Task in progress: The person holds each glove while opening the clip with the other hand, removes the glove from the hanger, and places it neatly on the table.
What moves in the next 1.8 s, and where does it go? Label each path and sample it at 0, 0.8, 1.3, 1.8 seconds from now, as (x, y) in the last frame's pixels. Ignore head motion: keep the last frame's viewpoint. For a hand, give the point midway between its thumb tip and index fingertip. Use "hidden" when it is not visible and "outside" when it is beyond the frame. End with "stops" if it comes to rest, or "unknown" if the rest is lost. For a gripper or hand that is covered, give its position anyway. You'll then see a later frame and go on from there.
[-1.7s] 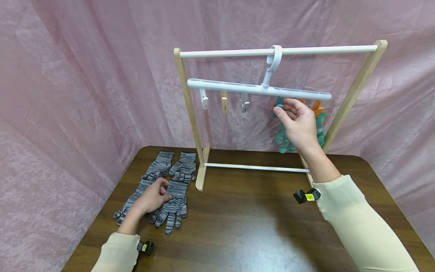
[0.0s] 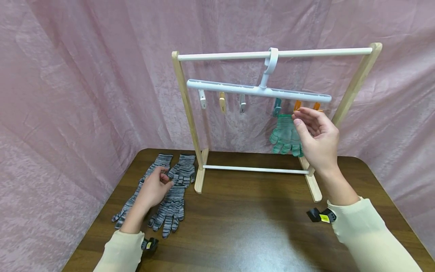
left hand: (169, 175) (193, 158) (214, 148) (232, 143)
right hand: (295, 114) (306, 116) (309, 116) (303, 113)

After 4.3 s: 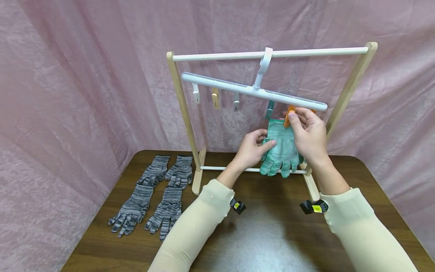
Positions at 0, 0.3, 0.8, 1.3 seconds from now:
green knit glove: (281, 148) (279, 148) (278, 152) (269, 158)
left hand: (273, 138) (272, 139) (270, 142) (262, 148)

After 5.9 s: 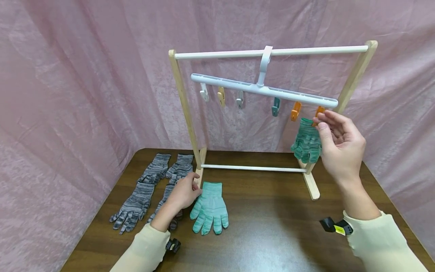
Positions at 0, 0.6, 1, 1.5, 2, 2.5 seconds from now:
left hand: (199, 182) (206, 168) (215, 160) (230, 151) (241, 149) (256, 147)
right hand: (319, 117) (339, 117) (334, 115) (323, 112) (316, 110) (314, 112)

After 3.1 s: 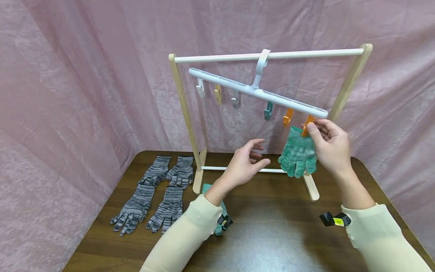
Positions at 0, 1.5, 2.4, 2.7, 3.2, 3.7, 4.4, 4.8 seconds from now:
green knit glove: (298, 152) (291, 160) (285, 164) (280, 166) (272, 171) (264, 182) (257, 202) (250, 208)
left hand: (265, 150) (285, 149) (280, 152) (275, 153) (267, 155) (259, 163) (253, 182) (246, 187)
right hand: (304, 124) (297, 126) (303, 123) (307, 120) (312, 115) (315, 114) stops

